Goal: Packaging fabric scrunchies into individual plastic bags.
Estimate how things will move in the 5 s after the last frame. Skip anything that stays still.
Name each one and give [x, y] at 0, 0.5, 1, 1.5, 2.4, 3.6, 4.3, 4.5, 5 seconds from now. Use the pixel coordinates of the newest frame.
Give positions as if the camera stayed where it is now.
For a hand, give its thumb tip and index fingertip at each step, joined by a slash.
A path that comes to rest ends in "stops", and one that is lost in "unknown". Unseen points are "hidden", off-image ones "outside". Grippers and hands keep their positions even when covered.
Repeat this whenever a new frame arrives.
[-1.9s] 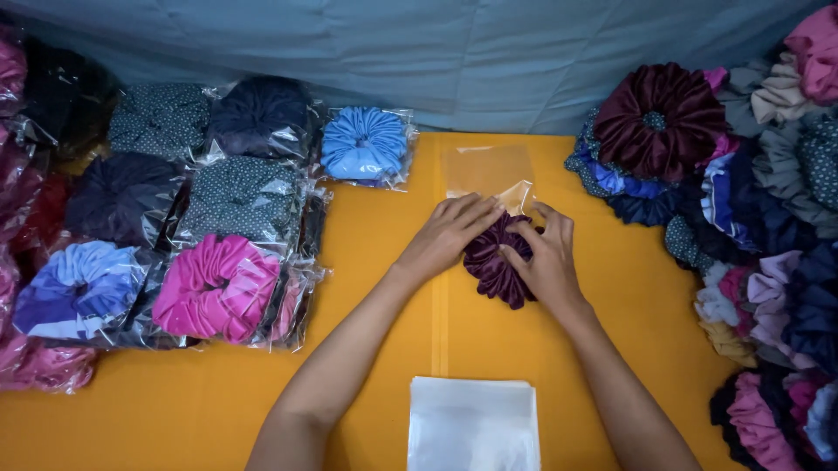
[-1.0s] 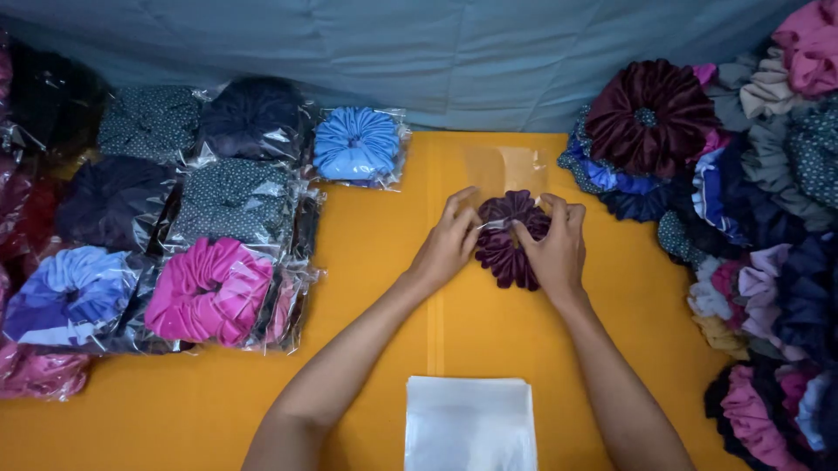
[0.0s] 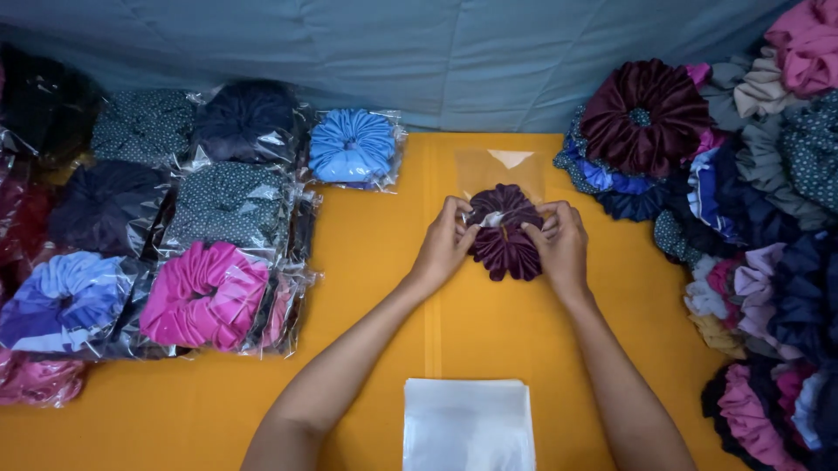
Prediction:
maroon satin scrunchie: [504, 232] [506, 228] [503, 221] [499, 213] [501, 207] [501, 200] stops
left hand: [475, 229]/[466, 211] [481, 235]/[467, 202] [475, 224]/[462, 205] [481, 236]/[463, 194] [486, 241]/[471, 207] [476, 244]/[473, 205] [476, 249]/[474, 208] [495, 258]/[495, 235] [505, 292]/[496, 253]
right hand: [526, 227]/[540, 212] [534, 233]/[542, 206] [542, 217]/[543, 206] [524, 233]/[544, 195] [531, 222]/[543, 207] [480, 221]/[482, 194] [491, 223]/[485, 182] stops

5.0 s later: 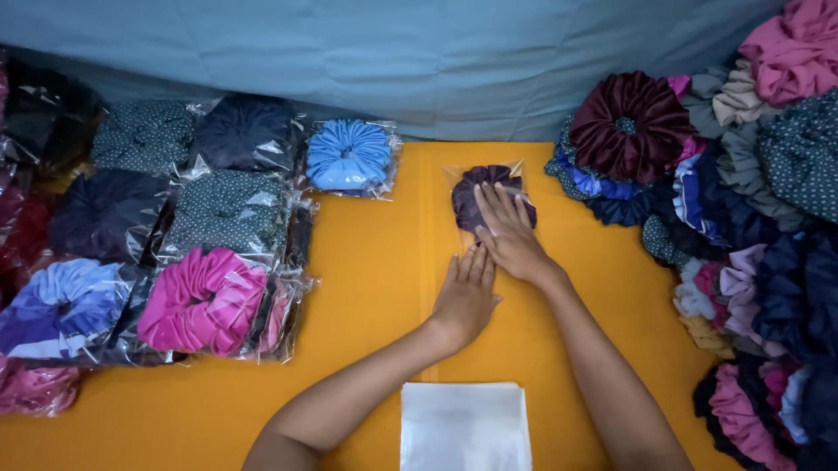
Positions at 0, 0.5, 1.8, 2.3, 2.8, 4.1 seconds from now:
left hand: [499, 296]/[490, 257] [496, 293]/[490, 254] [493, 305]/[496, 271] [516, 309]/[504, 273] [512, 308]/[506, 273] [509, 312]/[506, 274]
right hand: [482, 229]/[478, 188] [481, 216]/[470, 176] [478, 223]/[471, 190] [482, 239]/[478, 204] [473, 232]/[472, 196] [489, 248]/[469, 213]

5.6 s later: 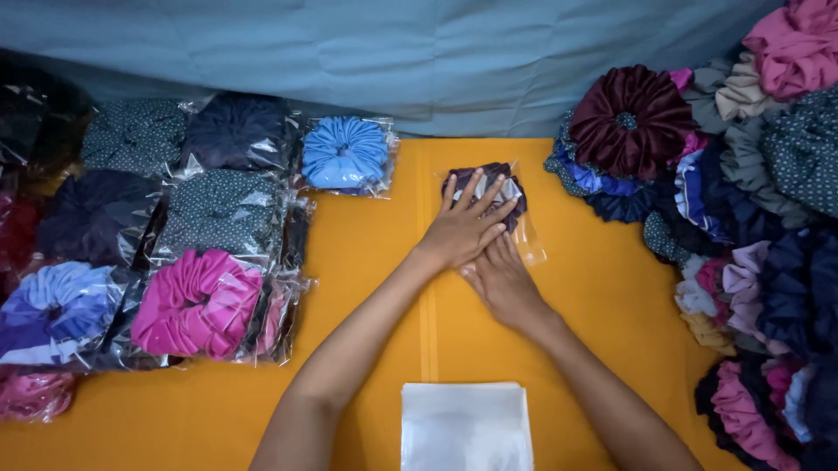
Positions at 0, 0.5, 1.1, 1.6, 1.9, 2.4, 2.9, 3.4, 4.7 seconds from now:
maroon satin scrunchie: [484, 198] [485, 198] [486, 204] [487, 203] [492, 202] [495, 198] [496, 202] [497, 203] [508, 223]
clear plastic bag: [488, 211] [487, 213] [488, 215] [487, 214] [492, 209] [495, 202] [496, 203] [497, 204] [508, 222]
left hand: [501, 228]/[513, 203] [498, 235]/[513, 206] [492, 240]/[510, 214] [493, 244]/[513, 215] [477, 244]/[475, 242] [465, 245]/[466, 237] [466, 240]/[463, 235] [463, 231]/[447, 212] [485, 219]/[475, 211]
right hand: [465, 274]/[468, 240] [539, 231]/[544, 214] [537, 248]/[525, 242] [525, 251]/[525, 250] [526, 242]/[529, 235] [529, 238]/[532, 232] [534, 236]/[535, 225] [542, 233]/[560, 224] [553, 224]/[549, 223]

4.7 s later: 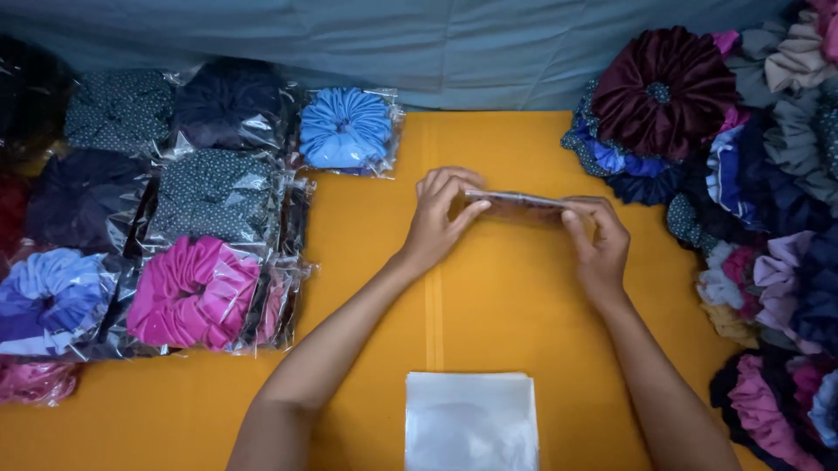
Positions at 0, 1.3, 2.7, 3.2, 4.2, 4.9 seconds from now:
maroon satin scrunchie: [516, 209] [512, 240] [507, 241] [505, 242] [511, 244] [503, 238]
clear plastic bag: [516, 208] [512, 241] [506, 241] [505, 242] [511, 245] [504, 239]
left hand: [491, 204]/[480, 196] [502, 235]/[497, 193] [501, 237]/[495, 197] [501, 238]/[495, 196] [503, 243]/[491, 217] [468, 207]/[470, 189]
right hand: [565, 210]/[561, 209] [557, 212]/[556, 197] [515, 245]/[521, 206] [513, 245]/[519, 206] [524, 252]/[551, 193] [523, 241]/[546, 199]

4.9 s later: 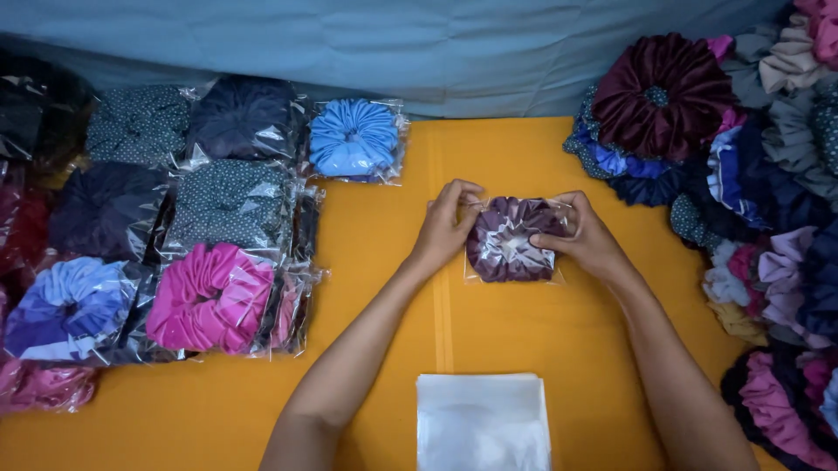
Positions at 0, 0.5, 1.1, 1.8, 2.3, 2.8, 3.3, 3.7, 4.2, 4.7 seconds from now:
maroon satin scrunchie: [513, 239] [459, 191] [362, 121] [351, 119] [354, 126] stops
clear plastic bag: [515, 241] [459, 192] [360, 123] [353, 121] [355, 130] stops
maroon satin scrunchie: [661, 97] [661, 97] [661, 97] [661, 97] [661, 97] [666, 97] [555, 149] [499, 219] [496, 208] [501, 205]
left hand: [479, 210]/[481, 192] [416, 161]/[401, 135] [360, 143]/[351, 122] [359, 139]/[342, 114] [410, 155]/[404, 121] [488, 210]/[498, 191] [458, 178]/[467, 172] [482, 207]/[472, 181] [466, 210]/[467, 184] [463, 250]/[480, 231]
right hand: [534, 242]/[554, 201] [482, 195]/[505, 153] [373, 118]/[393, 83] [362, 113]/[400, 81] [508, 118]/[515, 85] [593, 121]/[643, 66] [540, 185]/[556, 138] [503, 266]/[498, 233] [503, 239]/[500, 235] [491, 249]/[496, 231]

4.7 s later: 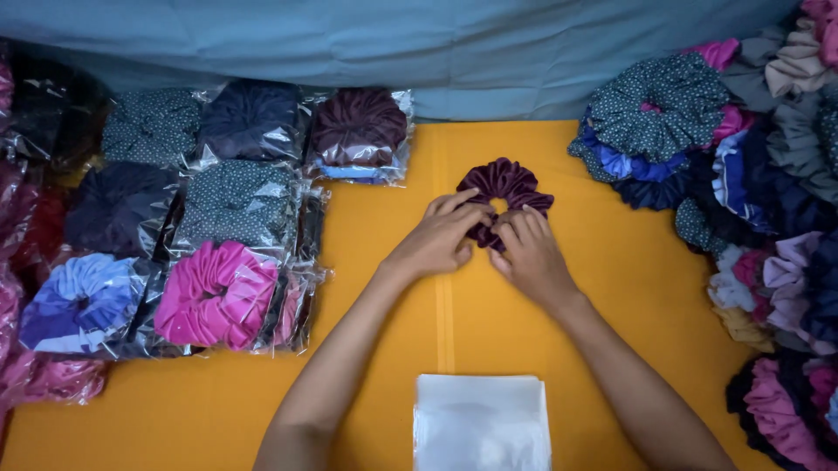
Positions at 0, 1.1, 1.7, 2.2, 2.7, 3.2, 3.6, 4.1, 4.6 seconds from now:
left hand: [463, 248]/[480, 229] [473, 242]/[470, 233] [476, 244]/[472, 236] [477, 245]/[475, 236] [472, 243]/[476, 227] [471, 240]/[473, 231] [481, 243]/[478, 229] [485, 241]/[481, 234] [476, 241]/[481, 231]
right hand: [491, 248]/[496, 230] [517, 240]/[501, 234] [482, 245]/[494, 225] [513, 239]/[497, 238] [494, 245]/[509, 244] [501, 240]/[505, 237] [489, 244]/[492, 229] [490, 254]/[497, 234] [511, 240]/[512, 234]

